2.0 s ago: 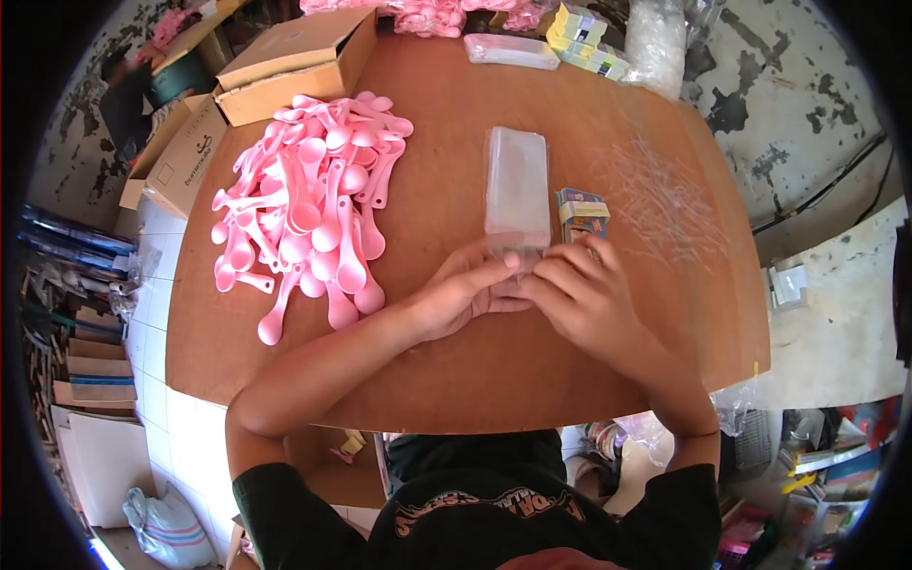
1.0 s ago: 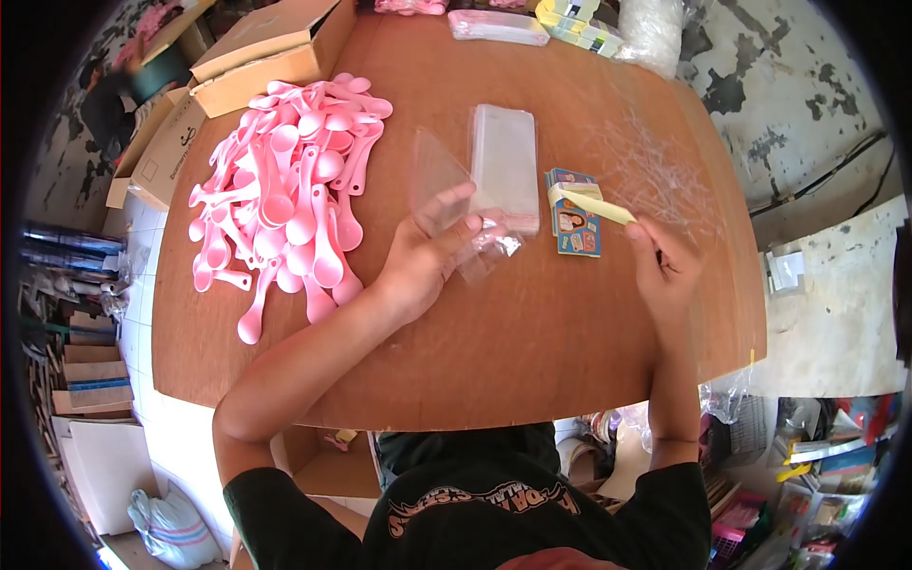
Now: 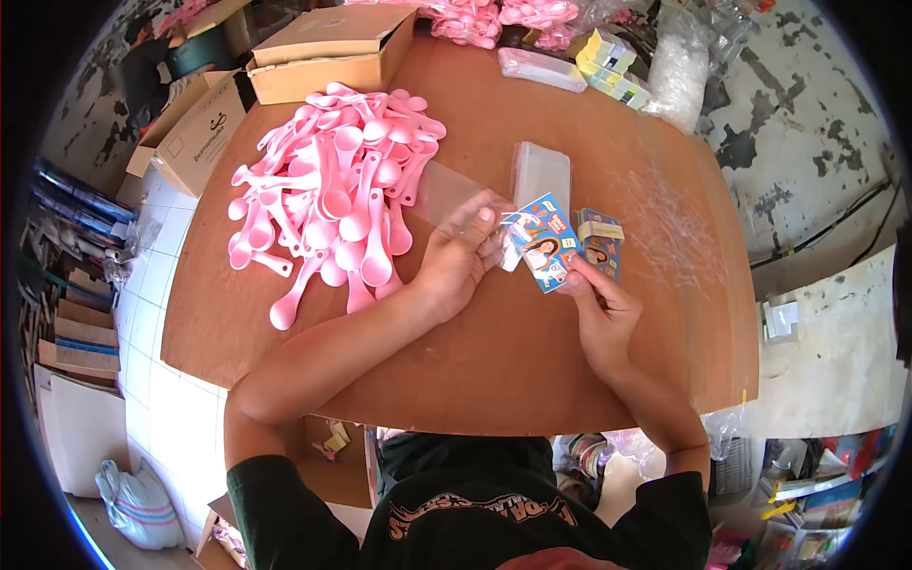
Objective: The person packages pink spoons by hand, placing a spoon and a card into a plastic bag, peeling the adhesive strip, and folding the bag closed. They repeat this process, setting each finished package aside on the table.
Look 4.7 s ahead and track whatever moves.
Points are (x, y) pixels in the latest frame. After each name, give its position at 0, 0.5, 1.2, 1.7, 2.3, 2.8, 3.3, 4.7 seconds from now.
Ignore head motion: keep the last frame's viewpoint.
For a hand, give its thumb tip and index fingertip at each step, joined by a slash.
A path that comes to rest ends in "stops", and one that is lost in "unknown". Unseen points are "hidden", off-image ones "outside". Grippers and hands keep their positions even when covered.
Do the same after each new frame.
clear plastic bag: (463, 207) (471, 223) (474, 224) (489, 228) (484, 219) (481, 215) (500, 226) (519, 245)
blue printed card with yellow back: (544, 242) (518, 256) (522, 258) (526, 260) (526, 253) (531, 253) (541, 259) (519, 242)
left hand: (486, 210)/(496, 198) (499, 219)/(503, 203) (503, 220)/(505, 206) (508, 221)/(511, 205) (491, 208)/(509, 204) (497, 212)/(508, 206) (512, 223)/(521, 217) (532, 257)/(546, 255)
right hand: (572, 277)/(569, 257) (556, 291)/(553, 272) outside (561, 270)/(562, 259) (549, 277)/(549, 264) (561, 268)/(563, 255) (575, 263)/(566, 251) (553, 283)/(554, 270)

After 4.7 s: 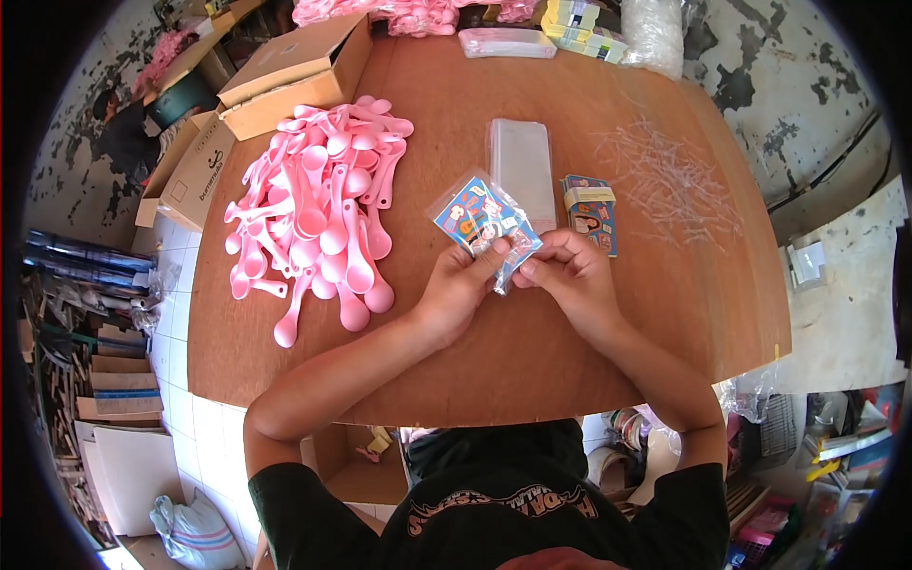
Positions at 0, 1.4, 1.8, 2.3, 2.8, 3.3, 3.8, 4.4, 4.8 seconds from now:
clear plastic bag: (487, 228) (486, 225) (496, 230) (491, 243) (468, 316) (462, 339) (412, 363) (362, 387) (372, 388)
blue printed card with yellow back: (486, 225) (494, 231) (500, 236) (503, 255) (471, 323) (457, 337) (386, 351) (342, 376) (348, 374)
left hand: (500, 239)/(519, 233) (488, 231)/(518, 227) (491, 233)/(520, 231) (500, 245)/(515, 213) (469, 309)/(467, 261) (473, 340)/(476, 295) (383, 345)/(390, 309) (327, 367)/(342, 345) (335, 364)/(349, 344)
right hand: (531, 262)/(530, 248) (536, 260)/(546, 238) (531, 269)/(522, 262) (535, 281)/(519, 279) (513, 342)/(502, 352) (504, 362)/(501, 358) (507, 403)/(495, 402) (432, 336)/(416, 324) (389, 181)/(391, 164)

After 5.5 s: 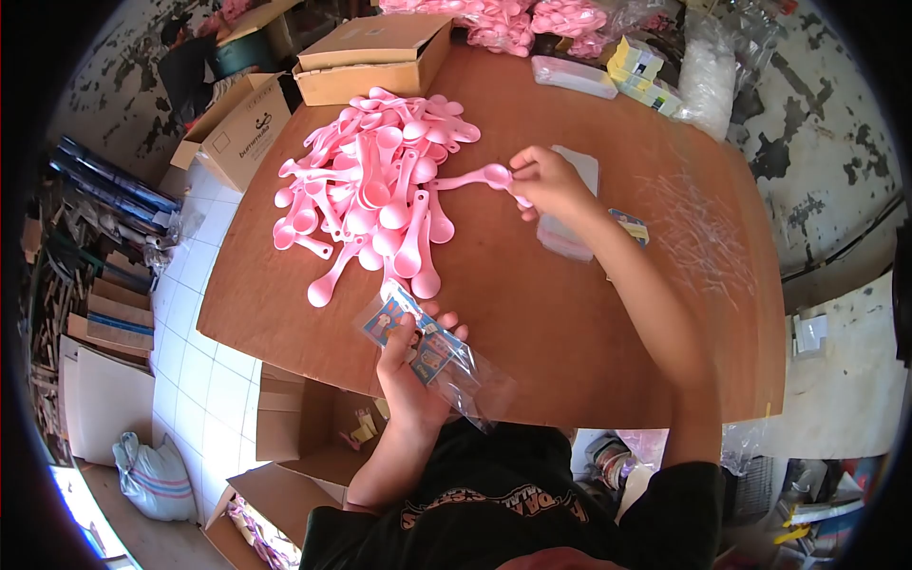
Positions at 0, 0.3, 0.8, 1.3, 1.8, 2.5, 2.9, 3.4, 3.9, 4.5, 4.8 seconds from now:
clear plastic bag: (435, 353) (474, 345) (506, 323) (507, 322) (497, 327) (556, 322) (622, 259) (568, 352) (583, 369) (561, 353) (550, 342)
blue printed card with yellow back: (415, 333) (446, 319) (473, 302) (478, 302) (464, 309) hidden hidden (551, 395) (552, 394) (552, 394) (540, 387)
pink plastic spoon: (524, 199) (568, 234) (620, 311) (579, 392) (544, 390) (588, 337) (603, 251) (565, 355) hidden hidden hidden
pink plastic spoon: (475, 178) (506, 204) (502, 217) stops
thin adhesive backing strip: hidden hidden hidden hidden hidden hidden hidden hidden (591, 334) (685, 217) (687, 167)
left hand: (403, 316)/(421, 303) (435, 297)/(450, 285) (438, 267)/(455, 267) (437, 268)/(459, 270) (419, 276)/(445, 274) (471, 284)/(511, 271) (494, 309)/(471, 250) (562, 322)/(575, 305) (562, 362)/(580, 335) (529, 343)/(532, 310) (524, 336)/(527, 302)
right hand: (508, 186)/(513, 171) (575, 229)/(570, 226) (632, 331)/(625, 320) (606, 423)/(615, 414) (569, 415)/(575, 418) (615, 376)/(626, 359) (634, 259)/(628, 237) (603, 326)/(597, 307) (614, 344)/(616, 338) (705, 209)/(696, 214) (691, 159)/(688, 158)

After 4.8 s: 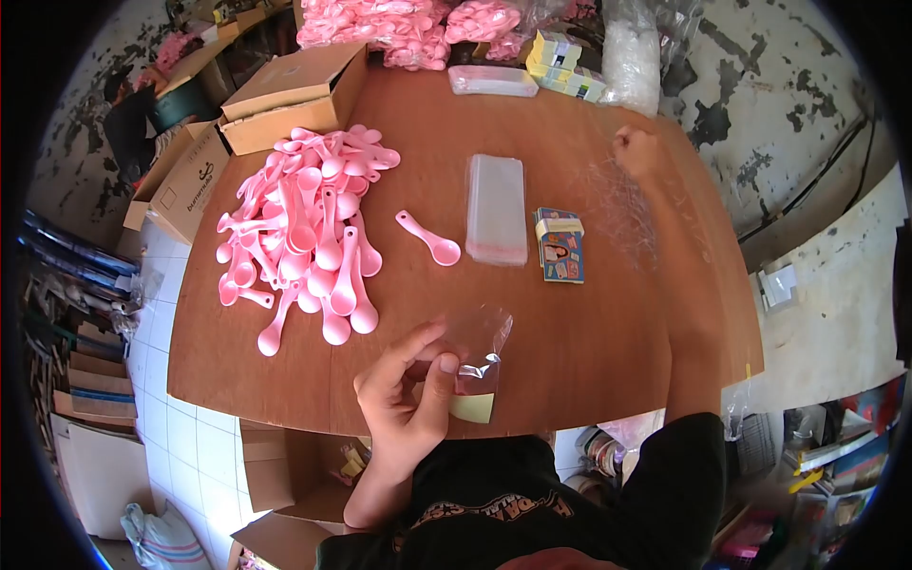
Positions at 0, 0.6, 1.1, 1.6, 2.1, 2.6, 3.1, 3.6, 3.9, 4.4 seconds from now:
clear plastic bag: (475, 361) (464, 340) (485, 321) (485, 335) (497, 338) (501, 370) (505, 374) (494, 386) (391, 499) hidden
blue printed card with yellow back: (472, 406) (460, 378) (480, 337) (487, 369) (496, 377) (502, 390) (503, 390) (495, 403) (380, 511) hidden
pink plastic spoon: hidden hidden (490, 317) (464, 337) (479, 333) (477, 338) (481, 349) (470, 362) hidden hidden
left hand: (447, 359)/(443, 325) (441, 334)/(426, 301) (461, 372)/(393, 291) (485, 351)/(470, 305) (473, 327)/(484, 310) (463, 332)/(481, 318) (458, 339)/(481, 335) (487, 388)/(473, 362) (381, 503)/(391, 492) (354, 443)/(350, 443)
right hand: (618, 141)/(615, 140) (612, 132)/(603, 118) (523, 315)/(516, 300) (522, 317)/(510, 302) (522, 323)/(514, 312) (528, 327)/(518, 322) (535, 333)/(520, 336) (516, 380)/(513, 356) (535, 349)/(525, 326) (530, 317)/(527, 311)

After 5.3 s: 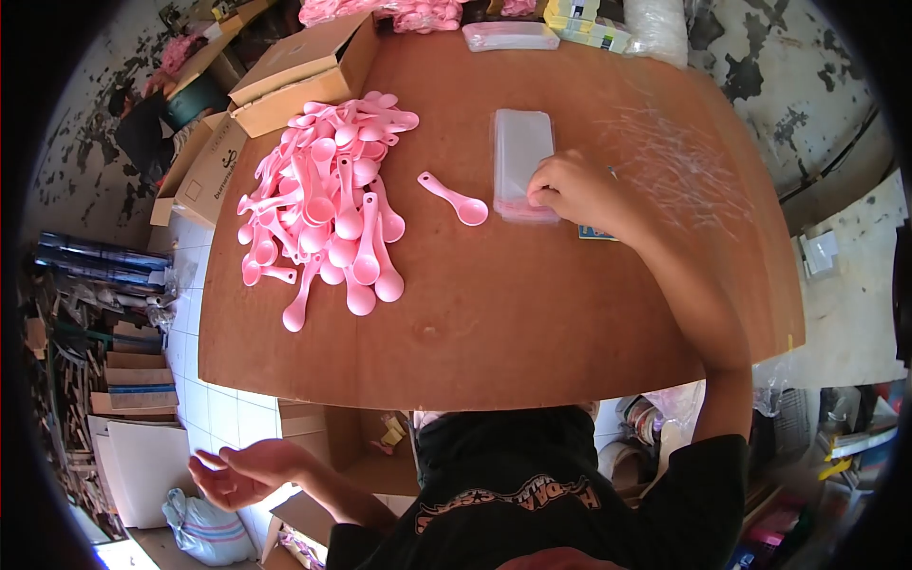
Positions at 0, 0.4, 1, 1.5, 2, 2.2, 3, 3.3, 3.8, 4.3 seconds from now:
clear plastic bag: (524, 164) (526, 167) (533, 167) (494, 260) (473, 248) (472, 229) (461, 273) (484, 284) (522, 302) (525, 310)
blue printed card with yellow back: (594, 199) (594, 199) (594, 199) (594, 199) (595, 202) (603, 204) (575, 285) (567, 296) (529, 305) (516, 300)
left hand: (218, 456)/(202, 478) (489, 248)/(488, 203) (525, 209)/(518, 174) (506, 275)/(528, 259) (477, 251)/(498, 239) (488, 239)/(506, 232) (463, 272)/(480, 256) (496, 279)/(515, 278) (529, 303)/(546, 291) (553, 334)/(564, 324)
right hand: (545, 195)/(539, 198) (548, 190)/(545, 189) (566, 169)/(565, 168) (583, 277)/(586, 259) (614, 236)/(610, 220) (633, 211)/(631, 204) (614, 320)/(614, 294) (596, 337)/(601, 315) (566, 341)/(577, 304) (564, 337)/(579, 302)

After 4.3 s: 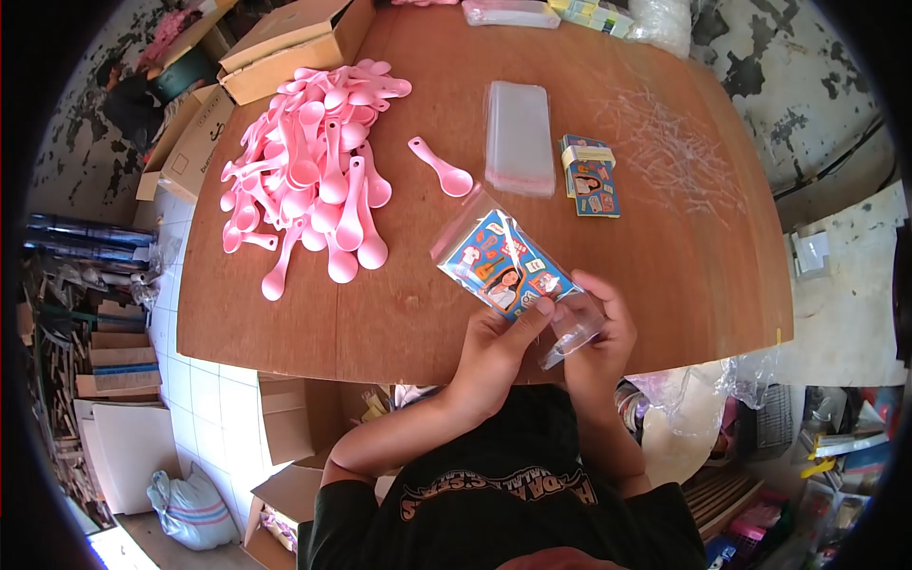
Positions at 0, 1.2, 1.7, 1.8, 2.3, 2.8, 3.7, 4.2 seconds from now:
pink plastic spoon: (442, 167) (442, 167) (442, 167) (421, 161) (534, 256) (562, 261) (489, 287) (475, 301)
clear plastic bag: (516, 278) (492, 283) (381, 295) (373, 290) (404, 274) (421, 266) (429, 254) (436, 270)
blue printed card with yellow back: (506, 268) (482, 279) (328, 275) (319, 272) (347, 252) (364, 253) (386, 247) (384, 252)
left hand: (544, 305)/(556, 296) (510, 294)/(533, 265) (334, 268)/(359, 239) (323, 263)/(352, 237) (342, 228)/(376, 211) (358, 226)/(382, 221) (391, 226)/(416, 217) (388, 232)/(415, 221)
right hand: (555, 309)/(571, 274) (540, 334)/(538, 327) (460, 182)/(465, 174) (428, 162)/(434, 153) (512, 230)/(483, 170) (568, 256)/(541, 200) (543, 331)/(542, 330) (530, 348)/(521, 353)

